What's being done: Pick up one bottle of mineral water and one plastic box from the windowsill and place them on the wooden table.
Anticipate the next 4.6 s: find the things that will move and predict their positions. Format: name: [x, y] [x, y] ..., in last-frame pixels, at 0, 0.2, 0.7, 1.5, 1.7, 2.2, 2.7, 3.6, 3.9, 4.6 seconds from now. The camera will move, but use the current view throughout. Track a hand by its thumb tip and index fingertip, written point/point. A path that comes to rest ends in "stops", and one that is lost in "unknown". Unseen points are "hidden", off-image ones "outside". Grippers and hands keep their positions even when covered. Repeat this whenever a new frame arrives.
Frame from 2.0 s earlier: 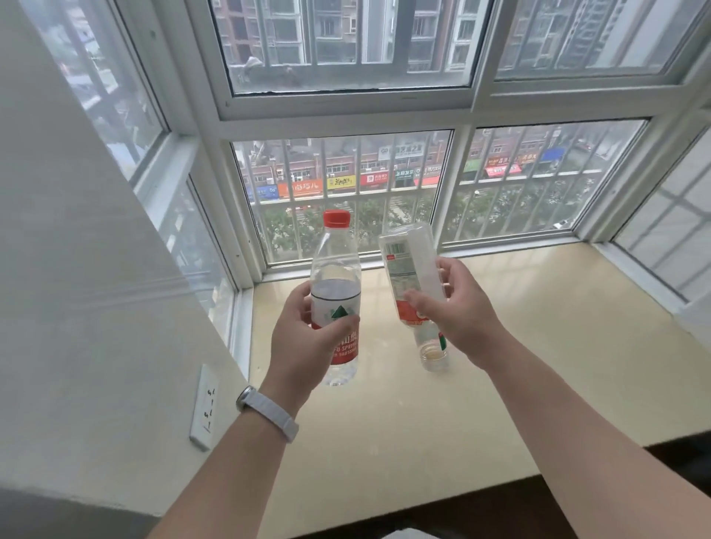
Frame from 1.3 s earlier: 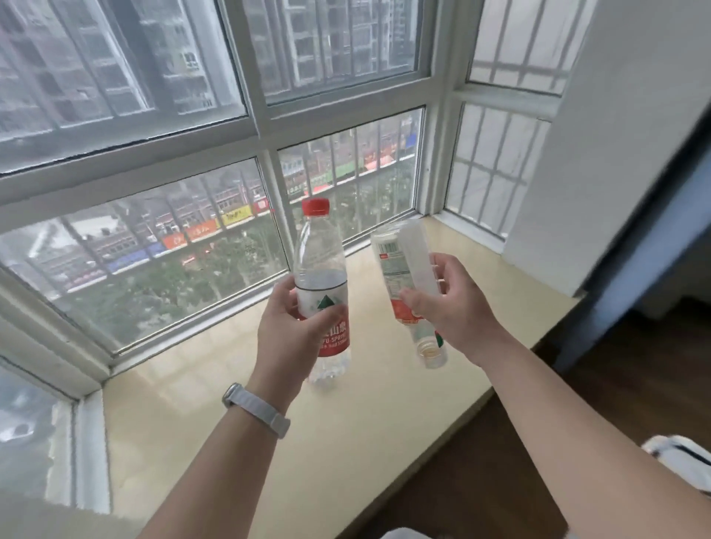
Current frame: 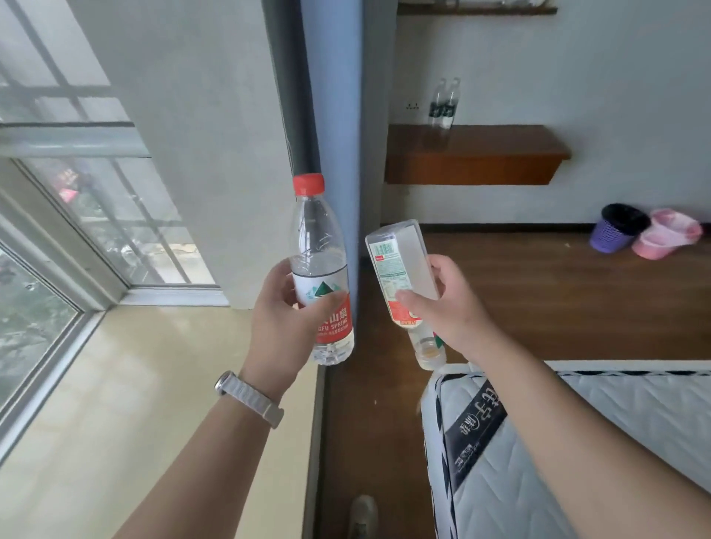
red-capped water bottle: [321, 272] [299, 243] [347, 202] [438, 131] [446, 128] [461, 111] [454, 91] [469, 79] [494, 75] [487, 82]
clear square plastic bottle with white cap: [407, 289] [373, 253] [419, 208] [484, 140] [495, 134] [499, 131] [488, 106] [504, 90] [530, 83] [523, 89]
left hand: [339, 292]/[315, 262] [316, 258]/[296, 234] [359, 219]/[344, 196] [445, 149]/[433, 131] [453, 142]/[442, 124] [467, 121]/[460, 105] [458, 97]/[454, 87] [474, 86]/[467, 77] [499, 83]/[493, 72] [493, 87]/[485, 81]
right hand: [398, 294]/[413, 263] [372, 263]/[387, 234] [413, 214]/[434, 192] [471, 150]/[488, 136] [481, 146]/[500, 130] [491, 136]/[511, 126] [483, 104]/[500, 100] [499, 91]/[511, 91] [524, 84]/[536, 83] [518, 90]/[527, 91]

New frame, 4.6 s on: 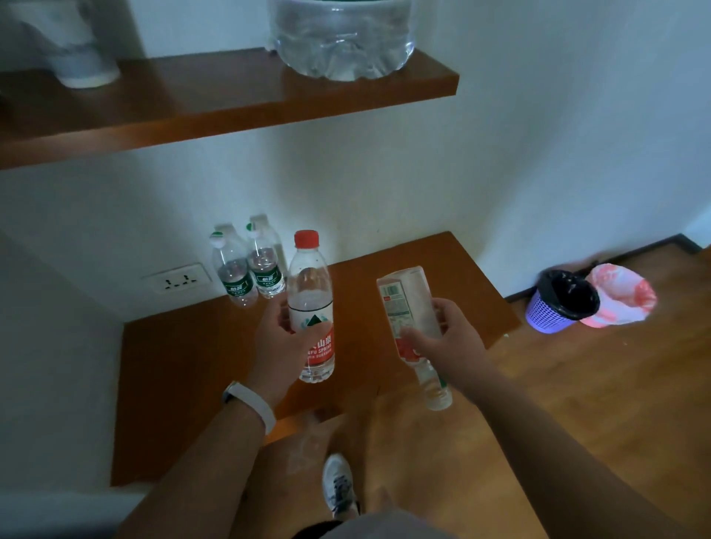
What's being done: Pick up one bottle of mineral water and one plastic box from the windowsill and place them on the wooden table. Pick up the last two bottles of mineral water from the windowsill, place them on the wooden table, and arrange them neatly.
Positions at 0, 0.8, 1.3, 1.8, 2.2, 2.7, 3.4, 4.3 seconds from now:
red-capped water bottle: [311, 309] [305, 269] [313, 264] [310, 249] [308, 248] [305, 244] [305, 244] hidden
clear square plastic bottle with white cap: [413, 331] [372, 287] [372, 288] [367, 287] [368, 289] [373, 278] [387, 275] hidden
left hand: [329, 324]/[305, 295] [321, 277]/[301, 260] [327, 273]/[305, 261] [324, 259]/[306, 246] [320, 259]/[301, 245] [314, 241]/[283, 222] [272, 318]/[243, 299] unknown
right hand: [401, 331]/[422, 303] [362, 287]/[377, 271] [360, 294]/[370, 277] [356, 293]/[367, 276] [357, 297]/[367, 279] [360, 283]/[360, 262] [311, 286]/[293, 266] outside

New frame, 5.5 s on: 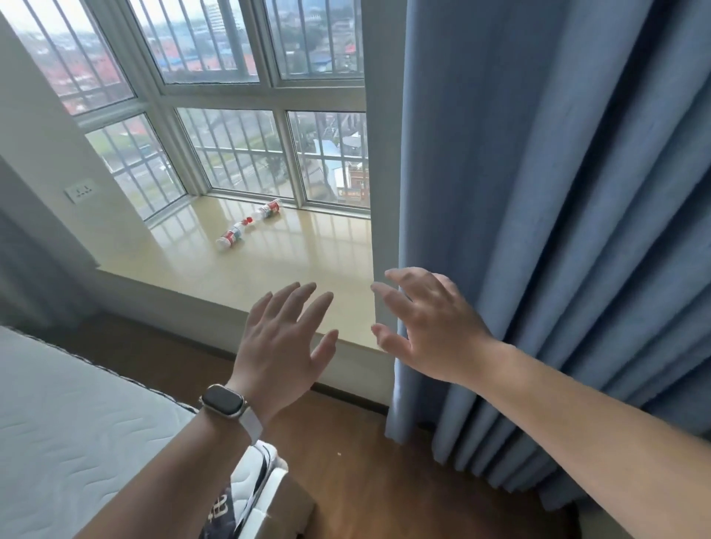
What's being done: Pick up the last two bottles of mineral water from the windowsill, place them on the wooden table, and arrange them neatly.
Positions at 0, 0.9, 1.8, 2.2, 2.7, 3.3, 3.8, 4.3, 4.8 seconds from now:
left hand: [329, 332]/[321, 299] [224, 253]/[218, 237] [170, 221]/[163, 216] [164, 199]/[154, 196] [124, 196]/[113, 193] [80, 195]/[77, 191] [107, 197]/[108, 191] [144, 172]/[146, 168] [184, 176]/[187, 176]
right hand: [379, 325]/[382, 290] [261, 233]/[265, 216] [201, 203]/[205, 197] [192, 183]/[192, 178] [152, 182]/[150, 176] [111, 185]/[117, 178] [131, 186]/[141, 180] [170, 171]/[179, 166] [206, 172]/[217, 172]

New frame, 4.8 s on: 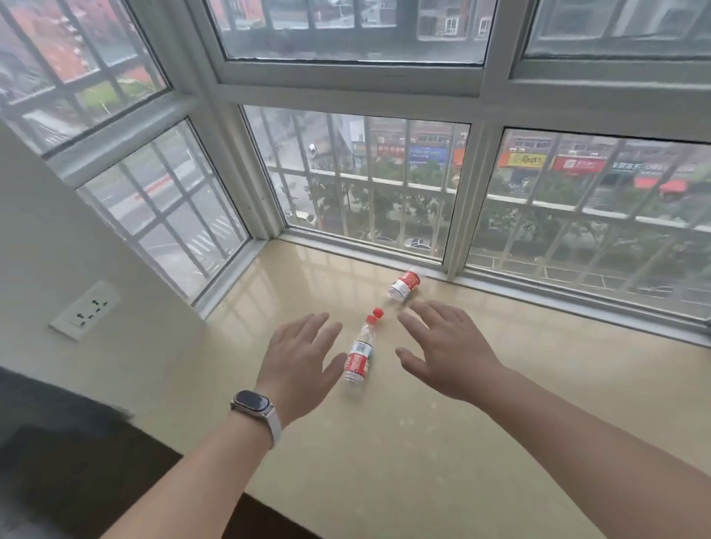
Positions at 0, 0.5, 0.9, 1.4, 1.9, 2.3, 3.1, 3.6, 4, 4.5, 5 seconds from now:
red-capped water bottle: [360, 353] [360, 353] [360, 353] [363, 352] [353, 343] [351, 329] [351, 288] [351, 288] [346, 312] [469, 440] outside
red-capped water bottle: [399, 291] [399, 291] [399, 291] [400, 290] [398, 299] [401, 297] [426, 287] [467, 313] [468, 386] outside hidden
left hand: [340, 356]/[334, 335] [355, 331]/[352, 321] [367, 342]/[350, 333] [370, 351]/[357, 341] [361, 343]/[346, 331] [359, 331]/[341, 318] [362, 297]/[337, 267] [362, 306]/[353, 265] [355, 334]/[363, 286] [468, 475]/[497, 398] outside
right hand: [402, 352]/[409, 327] [394, 313]/[401, 296] [398, 294]/[413, 292] [389, 280]/[410, 289] [389, 293]/[403, 294] [389, 297]/[406, 290] [412, 290]/[437, 267] [439, 318]/[483, 291] [431, 391]/[489, 362] outside unknown

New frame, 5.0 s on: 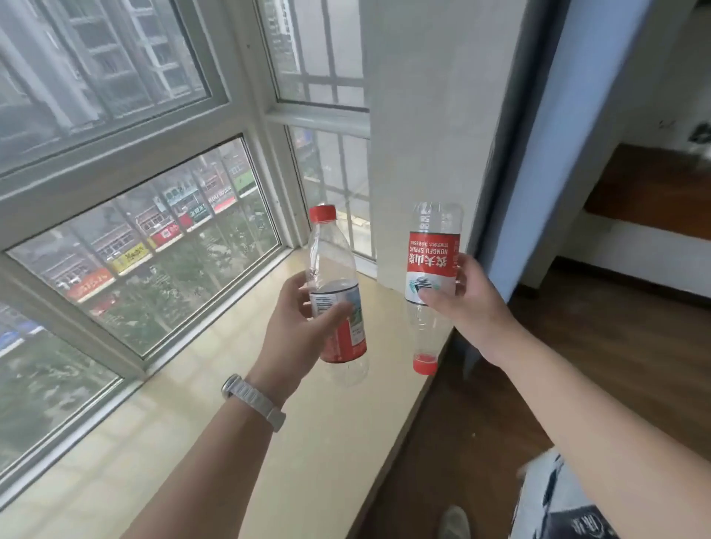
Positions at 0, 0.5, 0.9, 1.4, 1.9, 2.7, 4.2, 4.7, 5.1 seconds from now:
red-capped water bottle: [337, 297] [521, 228] [646, 208] [710, 190] [696, 140] outside outside outside outside
red-capped water bottle: [431, 286] [603, 241] outside outside outside outside outside outside outside
left hand: [349, 306]/[322, 274] [532, 239]/[507, 208] [663, 218]/[636, 188] outside/[710, 177] [708, 145]/[701, 123] outside outside outside outside
right hand: [417, 291]/[433, 256] [587, 243]/[606, 223] outside outside outside outside outside outside outside

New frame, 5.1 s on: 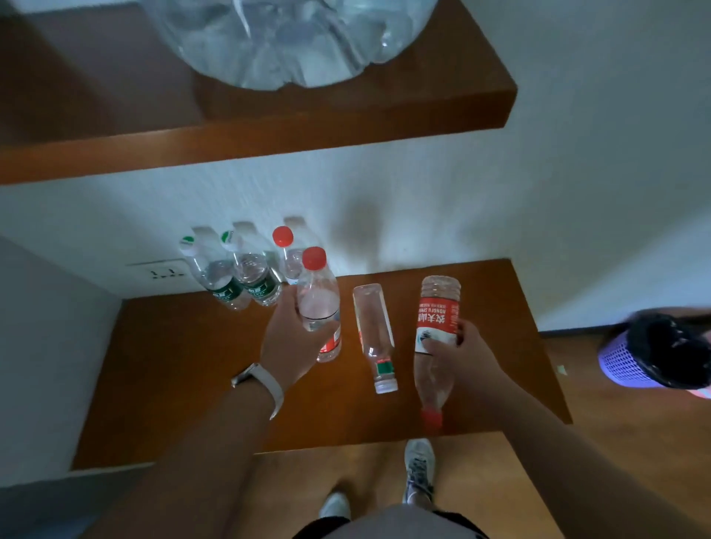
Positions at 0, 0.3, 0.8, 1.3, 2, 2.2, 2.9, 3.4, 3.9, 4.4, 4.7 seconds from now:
clear square plastic bottle with white cap: [375, 333] [375, 333] [375, 333] [375, 333] [375, 333] [393, 333] [382, 347] [384, 348] [398, 334] [404, 284] [415, 260]
red-capped water bottle: [320, 306] [334, 297] [347, 276] [350, 256] stops
red-capped water bottle: [437, 347] [442, 334] [443, 338] [448, 338] [451, 337] [449, 338] [454, 343] [464, 326] [485, 303] [476, 268] [461, 251]
left hand: [339, 324]/[315, 291] [350, 312]/[321, 288] [363, 288]/[332, 266] [367, 267]/[335, 251] [371, 339]/[356, 324] [390, 346]/[364, 322] [393, 348]/[361, 342] [373, 350]/[412, 325] [404, 348]/[410, 314] [422, 290]/[404, 270] [430, 267]/[413, 245]
right hand: [422, 338]/[441, 324] [425, 332]/[441, 316] [426, 340]/[445, 322] [431, 333]/[452, 321] [458, 341]/[459, 309] [465, 345]/[446, 311] [474, 350]/[455, 316] [471, 352]/[475, 317] [481, 337]/[495, 306] [465, 301]/[482, 275] [450, 278]/[464, 252]

